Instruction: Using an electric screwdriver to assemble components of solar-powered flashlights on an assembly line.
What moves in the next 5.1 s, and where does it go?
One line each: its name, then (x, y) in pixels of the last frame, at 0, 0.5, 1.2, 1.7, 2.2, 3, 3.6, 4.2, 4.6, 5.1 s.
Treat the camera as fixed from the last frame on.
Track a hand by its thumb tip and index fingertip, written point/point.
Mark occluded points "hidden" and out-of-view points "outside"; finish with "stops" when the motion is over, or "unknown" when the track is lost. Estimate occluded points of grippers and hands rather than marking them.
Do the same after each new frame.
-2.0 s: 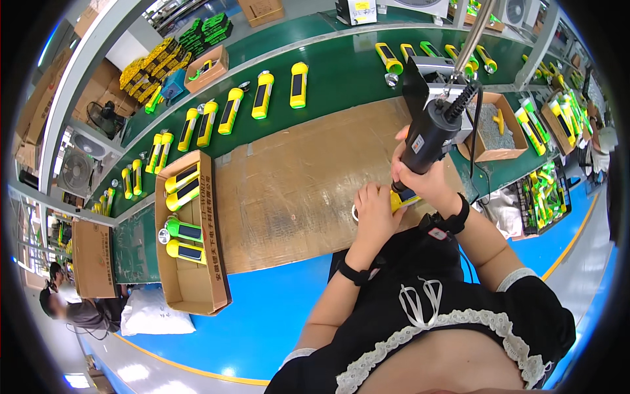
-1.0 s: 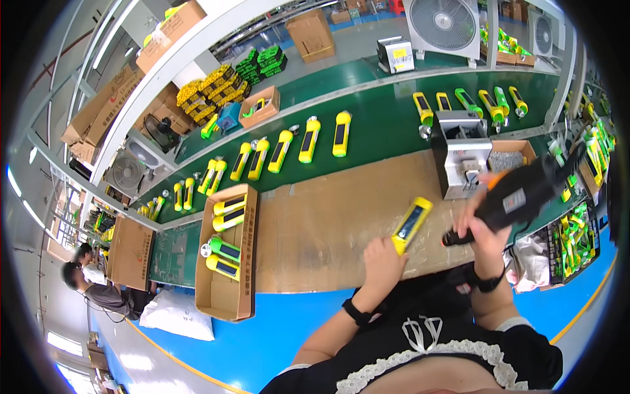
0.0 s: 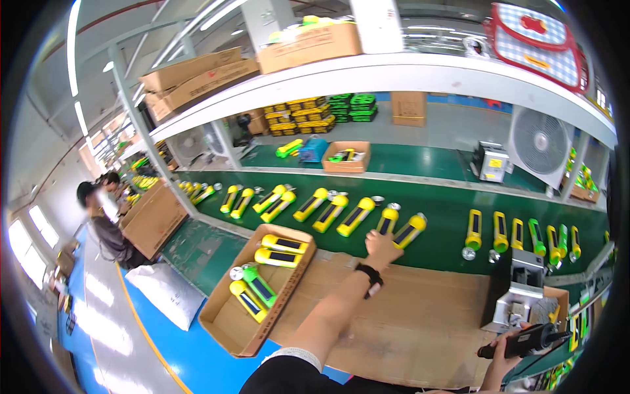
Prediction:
black electric screwdriver: (527, 341) (511, 357) (534, 391) (537, 368) (538, 341) (562, 288) (520, 375) (506, 370) (515, 364) (562, 288)
yellow solar flashlight: (387, 223) (355, 306) (380, 335) (404, 328) (424, 336) (447, 354) (439, 358) (436, 359) (437, 362) (438, 366)
yellow solar flashlight: (408, 231) (387, 317) (392, 332) (420, 331) (436, 332) stops
left hand: (400, 252)/(389, 240) (382, 337)/(371, 320) (358, 350)/(364, 340) (392, 363)/(410, 351) (423, 370)/(434, 351) (442, 376)/(448, 358) (449, 372)/(453, 353) stops
right hand: (502, 337)/(523, 324) (494, 350)/(513, 339) (522, 385)/(540, 375) unknown

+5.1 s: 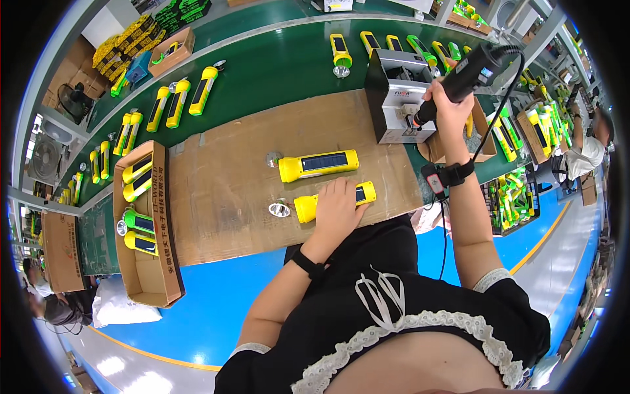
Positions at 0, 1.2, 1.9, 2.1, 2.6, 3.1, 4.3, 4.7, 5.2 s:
black electric screwdriver: (465, 79) (410, 135) (473, 94) (464, 77) (459, 105) (418, 182) (411, 180) (414, 177) (406, 167)
yellow solar flashlight: (335, 201) (336, 199) (334, 198) (332, 198) (348, 194) (342, 197) (336, 196) stops
left hand: (366, 204)/(356, 183) (364, 203)/(357, 182) (359, 204)/(349, 175) (323, 215)/(312, 191) (341, 209)/(332, 187) (344, 209)/(333, 187) stops
right hand: (434, 82)/(447, 61) (375, 155)/(382, 130) (435, 95)/(455, 66) (433, 80)/(451, 56) (428, 106)/(437, 83) (368, 195)/(382, 153) (364, 191)/(378, 158) (364, 191)/(379, 155) (362, 182)/(374, 149)

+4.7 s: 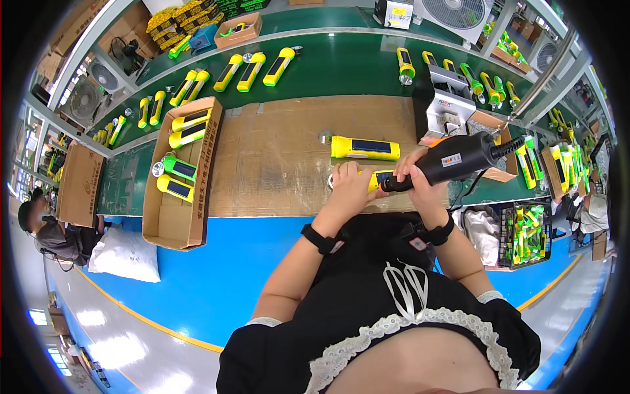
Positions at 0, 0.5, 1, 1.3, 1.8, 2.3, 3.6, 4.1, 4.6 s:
black electric screwdriver: (449, 162) (443, 154) (435, 152) (426, 156) (416, 152) (496, 102) (431, 140) (410, 139) (386, 133)
yellow solar flashlight: (374, 181) (373, 182) (372, 182) (373, 182) (375, 181) (391, 182) (380, 186) (376, 182) (385, 182)
left hand: (384, 196)/(373, 170) (382, 196)/(372, 172) (382, 196)/(374, 172) (378, 195)/(374, 171) (371, 195)/(369, 174) (370, 198)/(369, 175) (374, 201)/(371, 175) (376, 193)/(370, 170) (368, 196)/(367, 172)
right hand: (407, 167)/(423, 139) (406, 160)/(420, 135) (399, 159)/(413, 135) (391, 164)/(402, 141) (386, 163)/(398, 136) (474, 98)/(489, 86) (392, 157)/(402, 125) (379, 154)/(387, 128) (364, 153)/(369, 131)

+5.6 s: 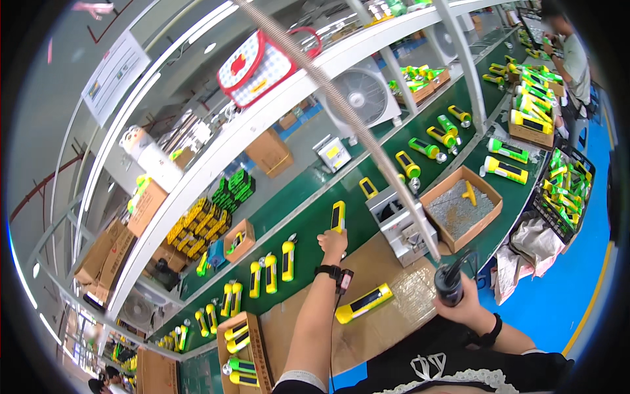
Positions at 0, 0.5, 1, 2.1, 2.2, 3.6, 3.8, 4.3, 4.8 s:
black electric screwdriver: (449, 284) (444, 273) (426, 190) (437, 268) (437, 268) (436, 208) (425, 198) (416, 229) (412, 247)
yellow solar flashlight: (338, 219) (350, 223) stops
yellow solar flashlight: (364, 303) (364, 303) (365, 312) (394, 312) stops
left hand: (345, 233)/(329, 237) (360, 237)/(341, 233) (360, 329)/(348, 317) (386, 328)/(373, 318) stops
right hand: (432, 304)/(442, 275) (431, 294)/(439, 267) (407, 215)/(415, 196) (410, 286)/(415, 258) (410, 286)/(415, 257) (412, 221)/(418, 193) (406, 209)/(410, 184) (398, 249)/(397, 224) (395, 270)/(390, 245)

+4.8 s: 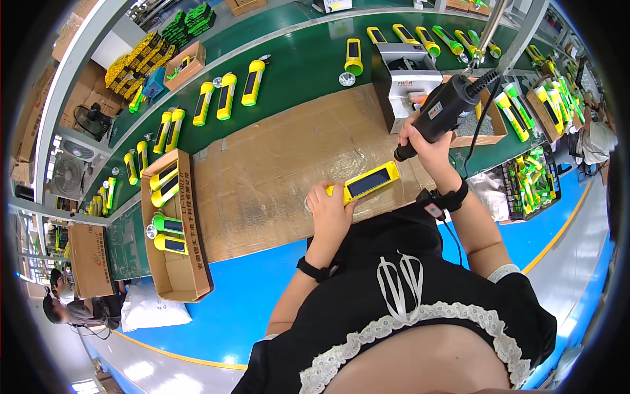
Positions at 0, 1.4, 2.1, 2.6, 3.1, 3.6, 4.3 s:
black electric screwdriver: (440, 113) (462, 68) (447, 102) (412, 155) (399, 164) (385, 156) (475, 72)
yellow solar flashlight: (364, 184) (356, 172) (364, 183) (357, 184) (357, 184) (352, 185) (381, 184)
left hand: (353, 201)/(342, 181) (349, 188)/(333, 174) (354, 199)/(345, 178) (356, 198)/(347, 178) (358, 198)/(346, 182) (352, 194)/(345, 176) (361, 206)/(358, 182)
right hand: (407, 130)/(414, 98) (435, 71)/(449, 49) (417, 112)/(425, 83) (370, 169)/(381, 132) (358, 176)/(365, 146) (352, 173)/(355, 147) (446, 70)/(461, 49)

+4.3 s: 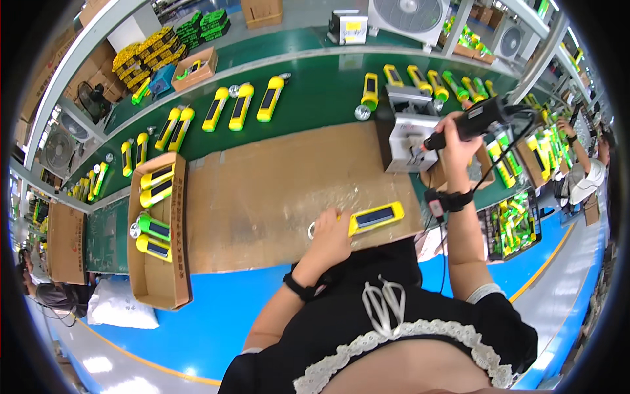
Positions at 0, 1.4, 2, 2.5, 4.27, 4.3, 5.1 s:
black electric screwdriver: (472, 123) (412, 182) (372, 178) (370, 178) (455, 186) (454, 182) (451, 113)
yellow solar flashlight: (370, 219) (362, 227) (358, 222) (371, 221) (346, 78) stops
yellow solar flashlight: (270, 99) (270, 99) (270, 99) (270, 99) (295, 183) (297, 189) (337, 227)
yellow solar flashlight: (241, 106) (241, 106) (241, 106) (241, 106) (262, 177) (264, 182) (273, 198)
left hand: (348, 237)/(349, 214) (357, 237)/(352, 215) (355, 233)/(346, 212) (348, 236)/(345, 213) (291, 209)/(269, 200) (296, 219)/(274, 209) (328, 272)/(334, 238)
right hand: (447, 119)/(463, 101) (372, 194)/(388, 161) (346, 200)/(351, 171) (347, 201)/(352, 168) (430, 195)/(446, 167) (430, 190)/(446, 163) (431, 118)/(440, 105)

